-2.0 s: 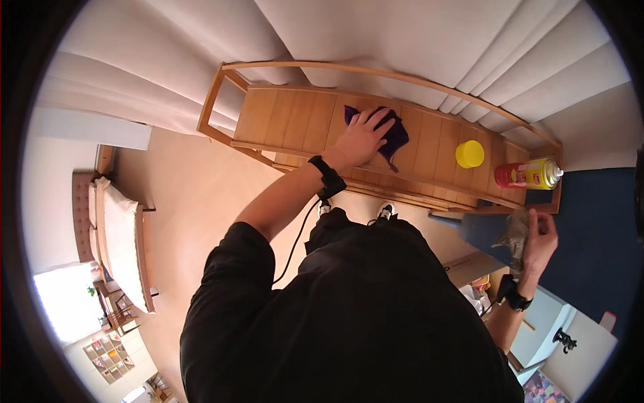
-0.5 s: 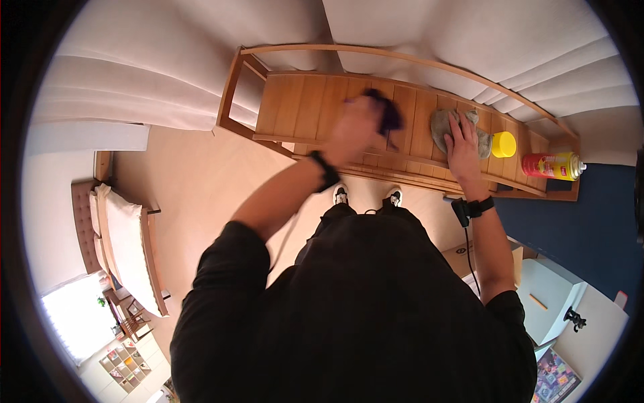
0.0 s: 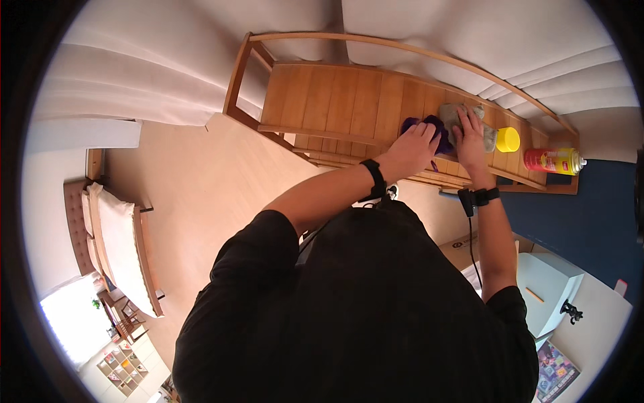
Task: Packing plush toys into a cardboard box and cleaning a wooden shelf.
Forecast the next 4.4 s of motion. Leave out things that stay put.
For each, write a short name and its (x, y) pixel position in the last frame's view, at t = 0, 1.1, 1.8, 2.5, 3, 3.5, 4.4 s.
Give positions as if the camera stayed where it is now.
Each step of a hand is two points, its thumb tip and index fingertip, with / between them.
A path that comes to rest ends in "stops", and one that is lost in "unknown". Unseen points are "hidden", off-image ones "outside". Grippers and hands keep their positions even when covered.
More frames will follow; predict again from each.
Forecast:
purple cloth: (428, 133) (283, 77) (352, 112) (240, 146) (285, 118) (252, 30) (488, 73)
left hand: (425, 149)/(429, 137) (277, 82)/(271, 80) (350, 126)/(348, 115) (238, 153)/(241, 132) (281, 113)/(290, 96) (261, 48)/(262, 26) (246, 55)/(254, 31)
right hand: (455, 127)/(458, 107) (458, 129)/(459, 108) (454, 127)/(456, 107) (456, 130)/(456, 107) (329, 116)/(347, 80) (253, 46)/(243, 26) (488, 86)/(489, 65)

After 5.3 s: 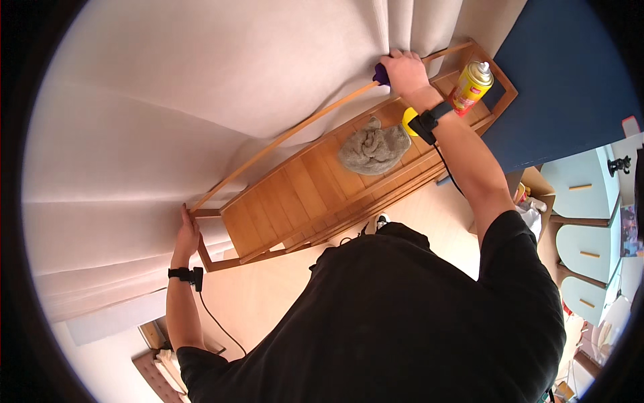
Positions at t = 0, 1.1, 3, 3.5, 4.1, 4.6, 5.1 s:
purple cloth: (383, 73) (233, 218) (226, 202) (211, 213) (207, 252) (202, 254) (199, 264)
left hand: (194, 222)/(182, 204) (214, 217)/(198, 197) (203, 219)/(189, 201) (208, 224)/(193, 198) (200, 226)/(196, 195) (195, 224)/(202, 198) (209, 277)/(196, 259)
right hand: (389, 71)/(384, 64) (240, 226)/(229, 220) (225, 202)/(229, 198) (211, 216)/(206, 206) (217, 262)/(205, 254) (217, 268)/(203, 262) (198, 269)/(188, 258)

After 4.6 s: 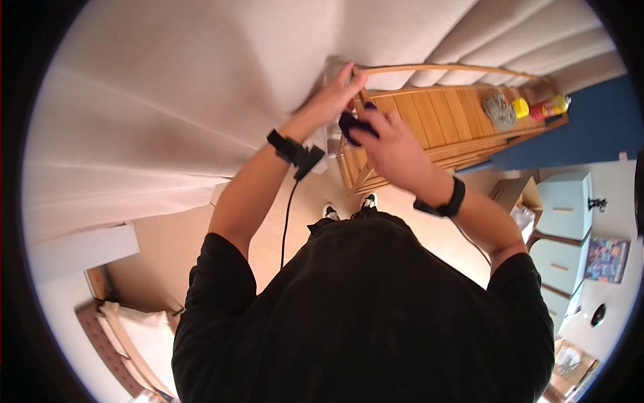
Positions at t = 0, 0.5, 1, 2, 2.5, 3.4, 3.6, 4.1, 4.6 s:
purple cloth: (357, 126) (342, 141) (351, 117) (371, 153) (368, 165) (479, 126) (484, 125) (423, 116) (456, 92)
gray cloth: (499, 110) (499, 110) (499, 110) (499, 110) (499, 110) (499, 110) (499, 110) (485, 111) (523, 144)
left hand: (366, 85)/(349, 70) (356, 163)/(347, 129) (354, 121)/(348, 110) (377, 162)/(368, 144) (375, 180)/(363, 166) (483, 152)/(485, 140) (486, 150)/(490, 138) (436, 126)/(428, 113) (455, 111)/(454, 96)
right hand: (374, 153)/(355, 139) (382, 137)/(375, 114) (383, 75)/(378, 70) (381, 69)/(377, 63) (373, 65)/(368, 60) (517, 161)/(517, 148) (521, 139)/(524, 126) (490, 127)/(488, 116) (528, 152)/(532, 143)

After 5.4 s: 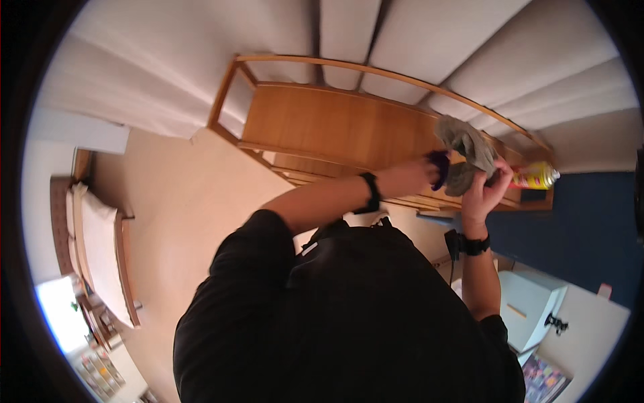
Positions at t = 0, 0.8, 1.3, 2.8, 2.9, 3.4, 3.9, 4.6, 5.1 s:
purple cloth: (437, 168) (430, 159) (413, 117) (426, 129) (454, 141) (368, 140) (476, 170) (436, 140) (424, 125)
gray cloth: (465, 151) (411, 186) stops
yellow and red spray can: (531, 176) (531, 176) (527, 168) (457, 193) stops
yellow cap: (480, 159) (480, 159) (480, 159) (480, 159) (480, 159) (483, 176) (466, 208) (466, 200) (467, 194)
left hand: (426, 185)/(435, 175) (406, 179)/(419, 165) (410, 137)/(416, 122) (418, 153)/(431, 141) (445, 167)/(456, 156) (353, 161)/(367, 151) (463, 187)/(473, 181) (419, 160)/(434, 153) (420, 148)/(428, 137)
right hand: (483, 169)/(492, 162) (435, 192)/(438, 190) (507, 166)/(530, 163) (457, 208)/(465, 210) (476, 200)/(487, 198) (480, 168)/(485, 166) (463, 202)/(466, 203) (452, 179)/(454, 175) (493, 220)/(497, 218)

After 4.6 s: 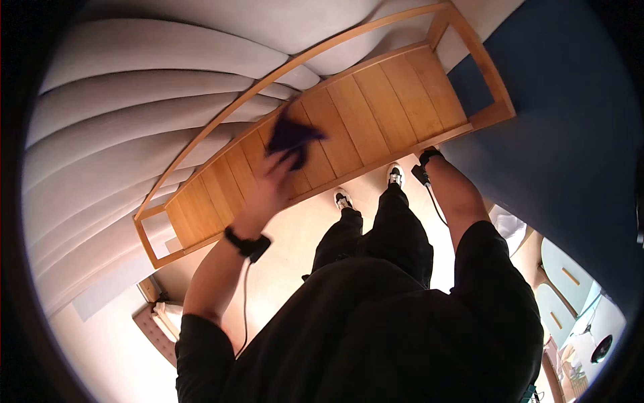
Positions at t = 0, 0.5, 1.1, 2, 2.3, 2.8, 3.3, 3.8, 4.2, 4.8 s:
purple cloth: (292, 138) (271, 133) (337, 90) (339, 90) (231, 155) (389, 68) (463, 103) (461, 89) (370, 76) (217, 119)
left hand: (288, 174)/(296, 156) (286, 157)/(285, 138) (332, 119)/(337, 101) (336, 115)/(339, 98) (239, 170)/(236, 155) (391, 88)/(400, 72) (448, 120)/(461, 113) (444, 102)/(456, 95) (354, 98)/(369, 83) (222, 127)/(213, 101)
right hand: (397, 122)/(399, 114) (460, 159)/(466, 150) (474, 118)/(485, 116) (490, 117)/(502, 106) (488, 117)/(500, 106) (480, 123)/(489, 116) (476, 122)/(486, 118) (474, 121)/(486, 114) stops

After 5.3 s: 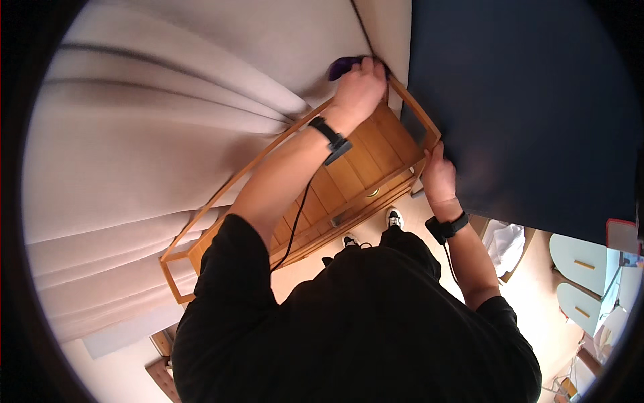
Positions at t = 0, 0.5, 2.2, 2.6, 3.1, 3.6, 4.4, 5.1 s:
purple cloth: (352, 68) (269, 141) (417, 163) (432, 116) (407, 159) (450, 131) (390, 78) (387, 101)
left hand: (369, 82)/(370, 70) (267, 151)/(268, 128) (411, 171)/(415, 159) (441, 154)/(450, 134) (404, 189)/(414, 173) (311, 132)/(304, 110) (315, 141)/(306, 119) (314, 143)/(307, 116)
right hand: (427, 152)/(437, 146) (428, 149)/(437, 143) (425, 158)/(429, 150) (427, 184)/(430, 170) (413, 171)/(406, 167) (437, 136)/(438, 117) (382, 105)/(382, 93) (392, 122)/(393, 110)

